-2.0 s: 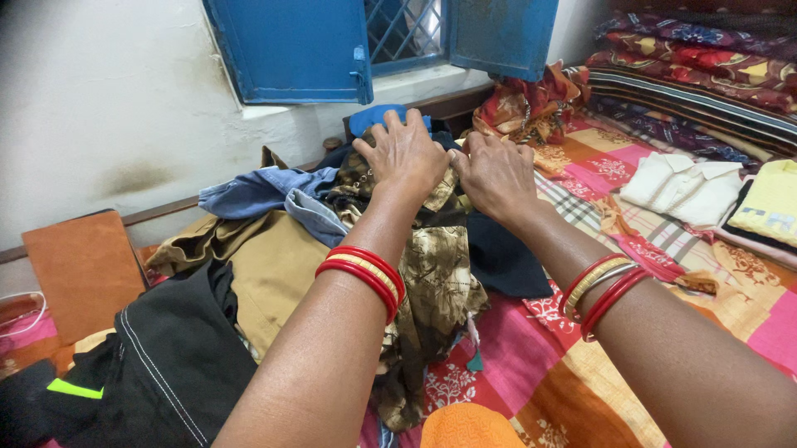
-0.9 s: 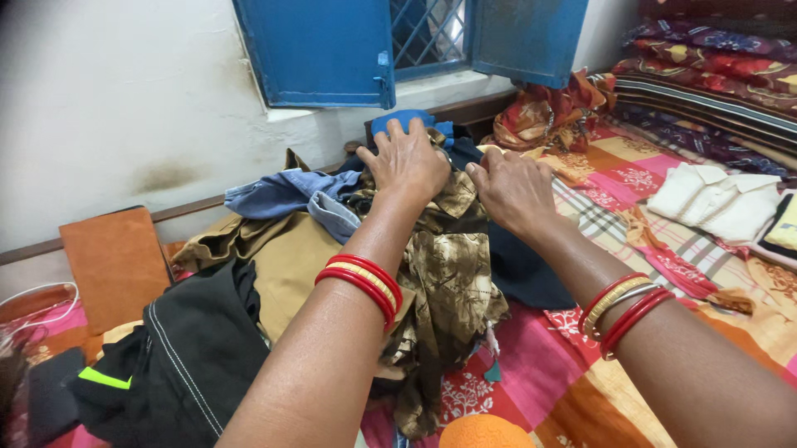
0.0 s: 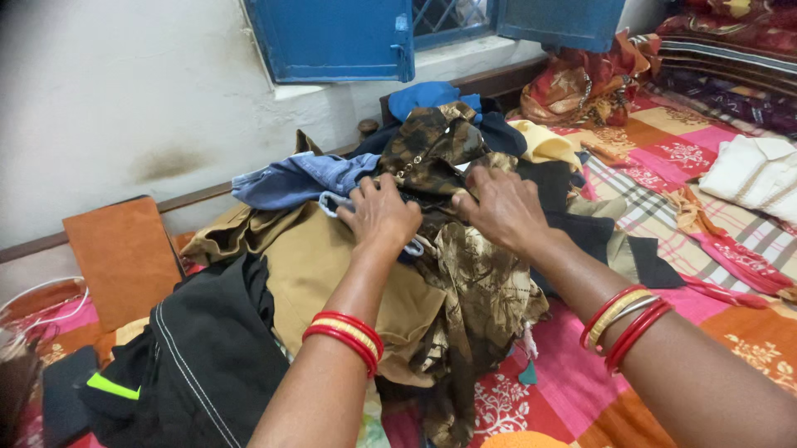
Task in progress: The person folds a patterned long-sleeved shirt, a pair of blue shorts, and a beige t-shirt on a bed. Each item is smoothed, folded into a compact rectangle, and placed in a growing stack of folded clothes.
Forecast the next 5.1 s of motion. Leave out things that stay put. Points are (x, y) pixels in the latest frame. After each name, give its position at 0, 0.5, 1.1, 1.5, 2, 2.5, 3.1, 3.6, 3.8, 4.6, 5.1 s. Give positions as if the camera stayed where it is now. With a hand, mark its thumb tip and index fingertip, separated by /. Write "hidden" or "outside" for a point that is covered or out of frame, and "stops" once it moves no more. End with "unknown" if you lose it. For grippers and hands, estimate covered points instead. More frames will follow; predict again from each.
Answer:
brown patterned long-sleeved shirt: (463, 259) (439, 249) (467, 287) (534, 309) (553, 355) (536, 339) (560, 277) (681, 237) (779, 242) outside outside
left hand: (411, 206)/(386, 179) (411, 273)/(378, 218) (414, 267)/(398, 228) (521, 261)/(488, 255) (524, 304)/(518, 264) (540, 225)/(532, 218) (469, 89)/(464, 90) outside/(558, 14) (734, 49)/(685, 12) outside outside
right hand: (456, 197)/(475, 184) (465, 281)/(459, 237) (519, 272)/(512, 247) (595, 242)/(597, 244) (573, 284)/(570, 265) (551, 257)/(562, 257) (680, 200)/(667, 166) outside outside unknown

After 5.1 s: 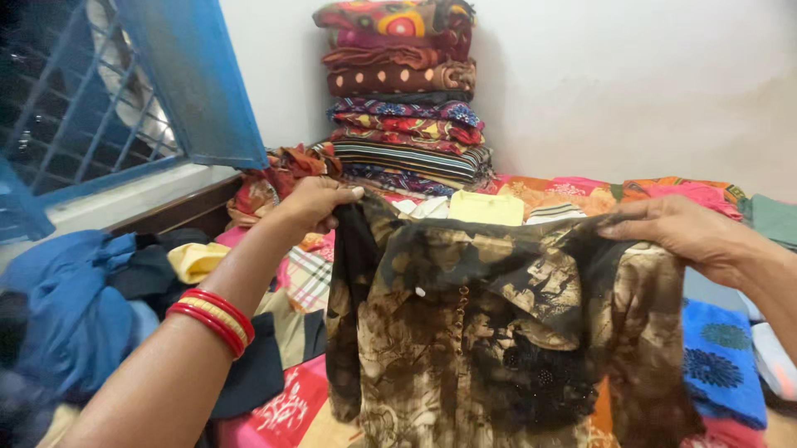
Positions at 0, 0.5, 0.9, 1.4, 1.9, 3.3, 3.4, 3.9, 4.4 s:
brown patterned long-sleeved shirt: (479, 355) (471, 376) (456, 400) (464, 388) (466, 381) (462, 372) (464, 371) (466, 370) (460, 394)
left hand: (360, 191)/(350, 205) (448, 291)/(431, 258) (407, 377)/(381, 345) (401, 400)/(406, 403) (378, 420)/(387, 392) (433, 310)/(423, 297) (431, 302)/(417, 287) (437, 247)/(431, 250) (438, 323)/(434, 304)
right hand: (613, 234)/(600, 229) (529, 298)/(543, 269) (502, 393)/(517, 366) (553, 434)/(567, 428) (550, 426)/(557, 401) (506, 305)/(526, 291) (511, 306)/(526, 297) (504, 243)/(500, 248) (481, 330)/(485, 309)

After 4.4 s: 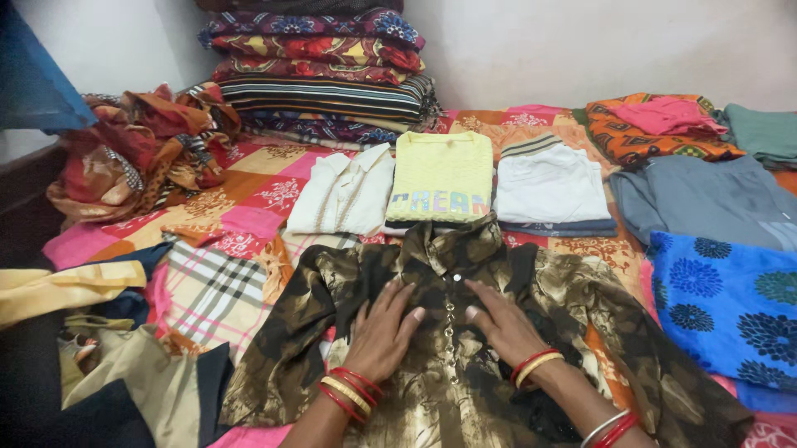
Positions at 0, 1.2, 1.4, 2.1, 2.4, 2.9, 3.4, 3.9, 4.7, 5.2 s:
brown patterned long-sleeved shirt: (451, 386) outside outside outside outside (443, 419) outside (456, 357) stops
folded blue floral and pink clothes stack: (729, 311) (729, 311) (729, 311) (729, 311) (729, 311) (729, 311) (729, 311) (697, 307) (512, 173) (299, 143)
left hand: (417, 313)/(407, 284) (334, 421)/(313, 409) (346, 390)/(332, 376) (449, 334)/(403, 298) (377, 404)/(345, 374) (401, 395)/(374, 341) (476, 348)/(453, 304) (682, 289)/(600, 264) (437, 168)/(448, 172) (249, 200)/(279, 191)
right hand: (472, 311)/(472, 280) (604, 446)/(622, 404) (609, 406)/(617, 371) (603, 388)/(606, 367) (562, 398)/(598, 351) (539, 418)/(532, 373) (600, 333)/(612, 327) (741, 314)/(759, 334) (539, 184)/(527, 176) (320, 144)/(319, 144)

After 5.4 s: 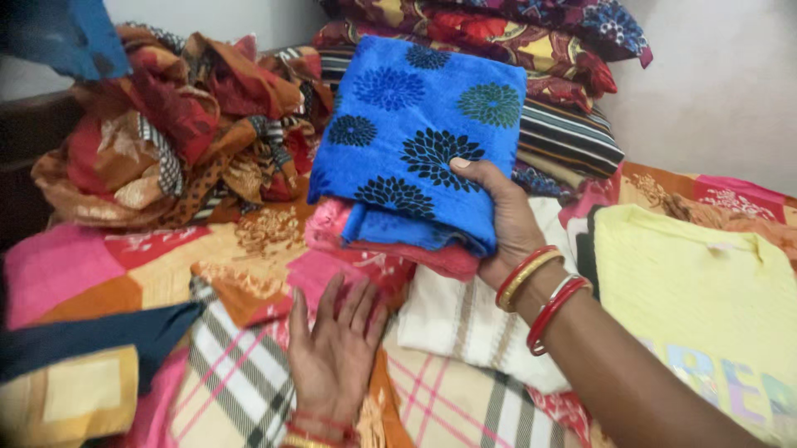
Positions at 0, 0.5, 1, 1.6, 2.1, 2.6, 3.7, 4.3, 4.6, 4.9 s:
folded blue floral and pink clothes stack: (417, 147) (385, 210) (416, 227) stops
left hand: (293, 298)/(344, 274) (275, 289)/(321, 261) (286, 282)/(308, 261) (459, 447)/(411, 385) outside outside outside outside/(493, 431) outside outside
right hand: (460, 170)/(449, 159) (407, 213)/(406, 213) outside outside outside unknown

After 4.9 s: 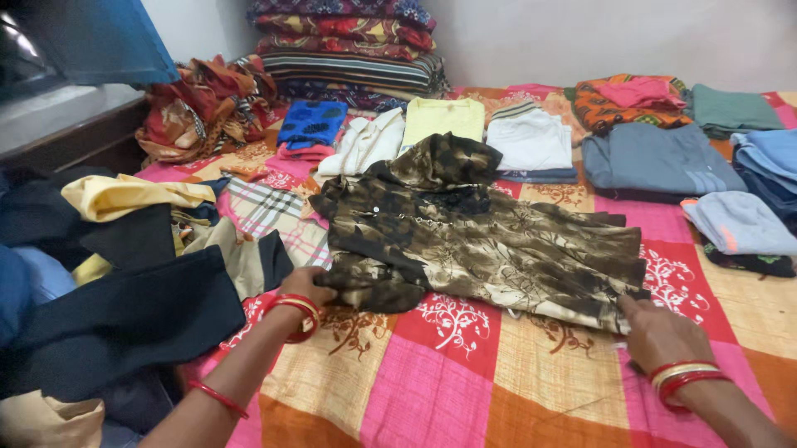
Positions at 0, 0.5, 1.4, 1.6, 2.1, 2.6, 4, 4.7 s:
brown patterned long-sleeved shirt: (473, 243) (491, 276) (497, 304) (498, 293) (539, 57) (511, 293) (485, 308) (471, 300)
left hand: (334, 291)/(324, 274) (251, 315)/(242, 316) (383, 212)/(347, 209) (370, 196)/(356, 190) outside (340, 311)/(350, 272) (387, 305)/(376, 271) (373, 297)/(349, 268)
right hand: (634, 326)/(623, 300) (677, 342)/(676, 344) (616, 269)/(638, 280) (644, 246)/(641, 254) (656, 257)/(652, 253) (708, 366)/(692, 347) (605, 300)/(615, 295) (463, 204)/(471, 195)

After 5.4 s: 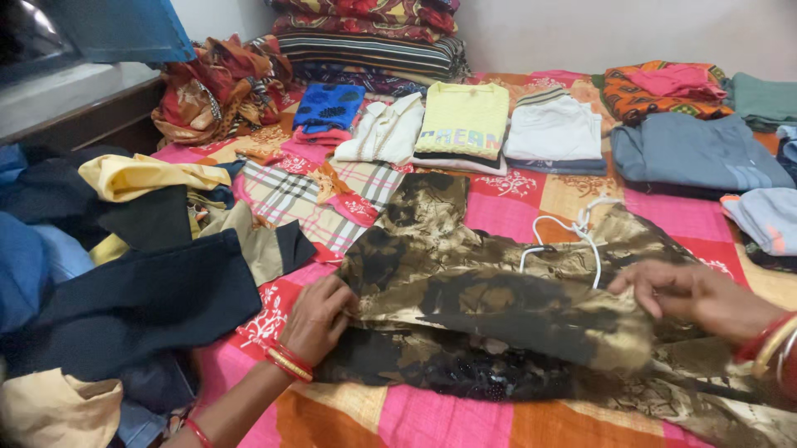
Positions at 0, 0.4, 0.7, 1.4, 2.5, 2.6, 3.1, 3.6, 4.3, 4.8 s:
brown patterned long-sleeved shirt: (511, 311) (510, 318) (504, 317) (520, 326) (498, 335) (495, 336) (478, 328) (495, 326) (521, 330) (508, 331)
left hand: (343, 316)/(345, 306) (361, 334)/(369, 304) (393, 264)/(385, 267) (385, 198)/(374, 197) (376, 299)/(358, 277) (381, 298)/(359, 273) (380, 300)/(360, 267) (361, 290)/(361, 277) (376, 258)/(368, 259) (475, 330)/(467, 284)
right hand: (653, 312)/(663, 313) (603, 329)/(596, 318) (594, 304)/(582, 299) (659, 240)/(664, 245) (629, 281)/(640, 274) (572, 249)/(574, 240) (441, 199)/(443, 202) (549, 192)/(538, 173) (618, 301)/(599, 269) (516, 298)/(516, 267)

